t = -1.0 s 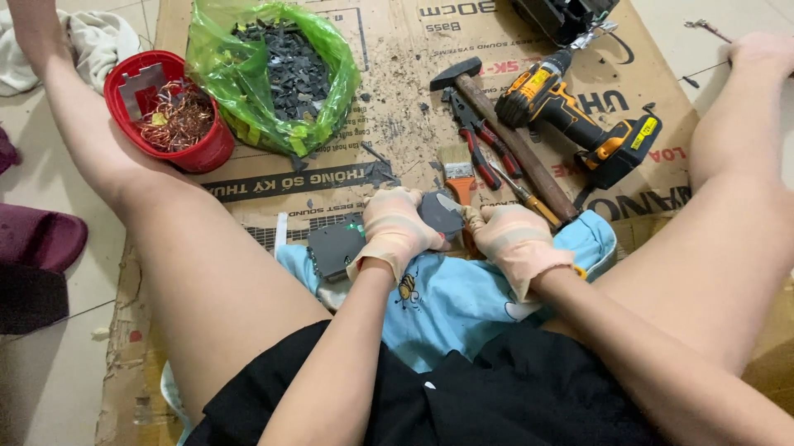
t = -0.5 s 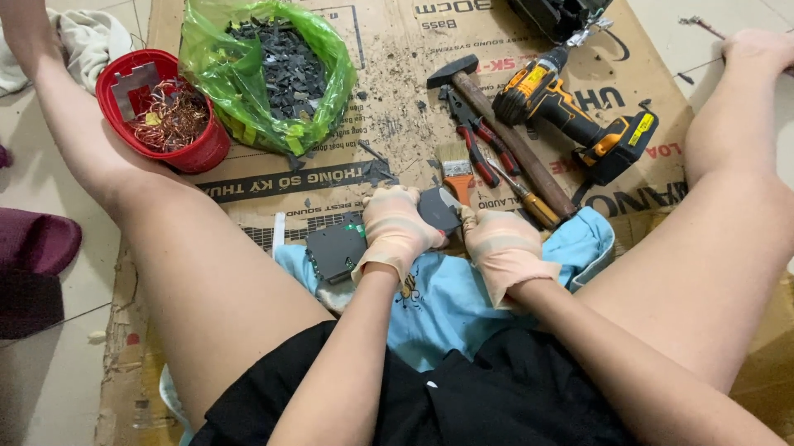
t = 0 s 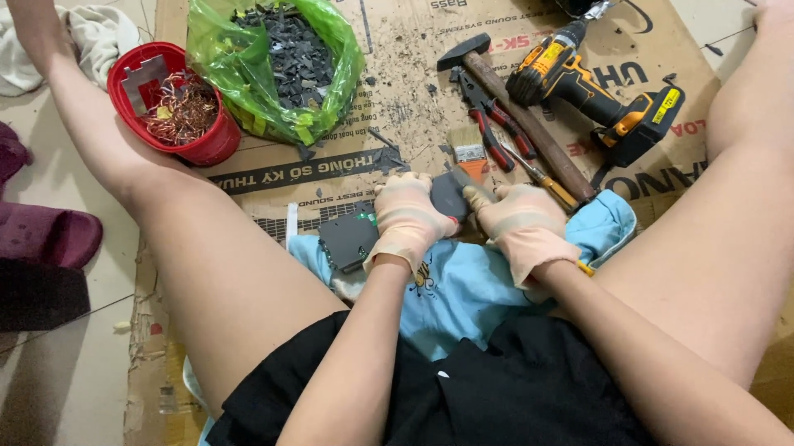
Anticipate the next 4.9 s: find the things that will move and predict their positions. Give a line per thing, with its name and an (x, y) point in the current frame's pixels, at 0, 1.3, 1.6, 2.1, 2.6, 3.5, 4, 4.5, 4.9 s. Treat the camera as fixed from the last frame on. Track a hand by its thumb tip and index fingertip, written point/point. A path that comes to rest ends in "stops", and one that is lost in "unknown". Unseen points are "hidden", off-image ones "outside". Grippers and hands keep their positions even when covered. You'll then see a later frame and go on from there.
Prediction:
knife with yellow handle: (470, 185) (464, 166) (462, 170) (461, 171) (467, 179) (462, 192) (458, 196) (459, 196) (460, 185)
left hand: (451, 227)/(426, 184) (440, 219)/(418, 176) (443, 220)/(419, 180) (442, 219)/(420, 180) (438, 226)/(420, 186) (438, 228)/(419, 185) (442, 229)/(420, 185) (443, 227)/(421, 179) (442, 229)/(411, 167)
right hand: (463, 190)/(491, 207) (464, 171)/(483, 194) (468, 175)/(482, 187) (462, 167)/(482, 193) (461, 181)/(482, 203) (459, 191)/(480, 207) (450, 197)/(473, 207) (451, 200)/(473, 206) (447, 185)/(465, 190)

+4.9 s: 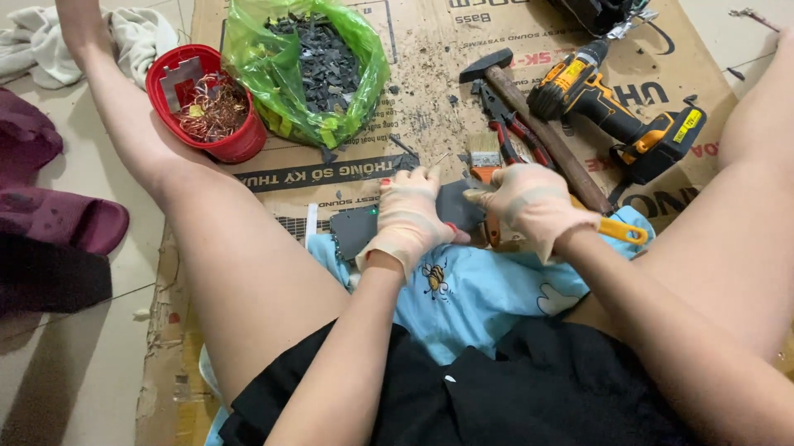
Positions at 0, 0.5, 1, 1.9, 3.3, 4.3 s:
grey circuit board module: (450, 207) (419, 211) (400, 198) (435, 190) stops
knife with yellow handle: (484, 193) (488, 133) (485, 175) (484, 167) (458, 181) (467, 176)
left hand: (464, 236)/(435, 172) (412, 238)/(388, 193) (401, 202)/(385, 184) (422, 210)/(405, 197) stops
right hand: (472, 192)/(488, 198) (484, 146)/(494, 143) (493, 185)/(489, 182) (492, 166)/(500, 184) (469, 195)/(475, 200) (482, 196)/(484, 194)

